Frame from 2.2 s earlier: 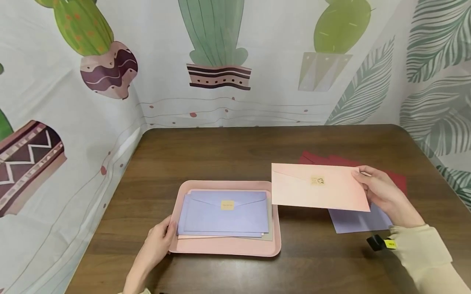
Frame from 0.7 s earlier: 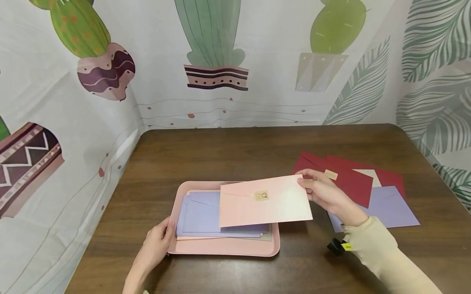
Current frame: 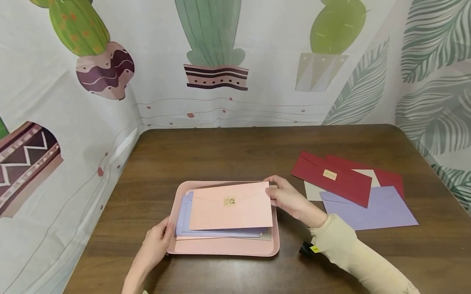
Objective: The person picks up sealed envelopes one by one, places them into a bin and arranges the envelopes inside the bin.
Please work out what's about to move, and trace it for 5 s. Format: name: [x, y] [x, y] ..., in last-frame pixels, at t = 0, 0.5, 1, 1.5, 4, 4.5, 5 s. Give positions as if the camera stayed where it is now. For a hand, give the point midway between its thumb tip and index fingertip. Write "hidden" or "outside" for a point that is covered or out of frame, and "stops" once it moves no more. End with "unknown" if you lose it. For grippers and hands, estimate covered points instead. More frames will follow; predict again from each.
pink envelope with gold sticker: [230, 207] [223, 214] stops
red envelope with gold sticker: [331, 180] [331, 180] [331, 180] [331, 179] hidden hidden [319, 182]
right hand: [259, 186] [270, 177] [326, 169] [352, 175] unknown

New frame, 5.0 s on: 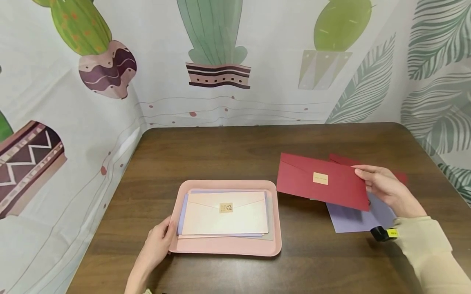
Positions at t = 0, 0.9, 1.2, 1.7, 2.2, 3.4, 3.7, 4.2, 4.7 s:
red envelope with gold sticker: [322, 182] [304, 190] [301, 193] [292, 195] [281, 197] [238, 207] [233, 208] [226, 214] [226, 214]
right hand: [347, 169] [330, 172] [325, 172] [315, 174] [302, 174] [264, 185] [260, 187] [275, 181] [334, 181]

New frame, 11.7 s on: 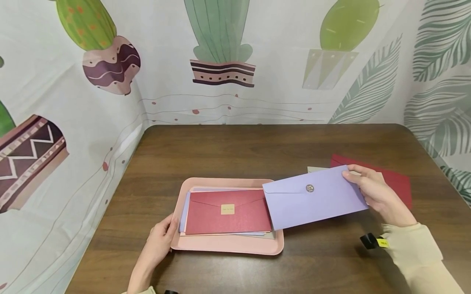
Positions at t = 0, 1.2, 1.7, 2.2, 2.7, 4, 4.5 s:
lavender envelope with round seal: [313, 198] [291, 203] [279, 204] [262, 204] [247, 205] [226, 212] [226, 212]
right hand: [334, 172] [312, 178] [301, 179] [286, 183] [272, 185] [272, 184] [315, 172]

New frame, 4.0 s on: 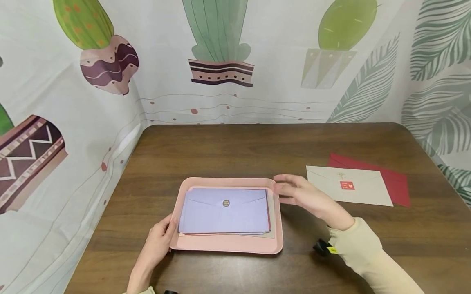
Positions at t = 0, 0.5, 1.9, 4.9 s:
right hand: [271, 183] [314, 171] [369, 179] unknown

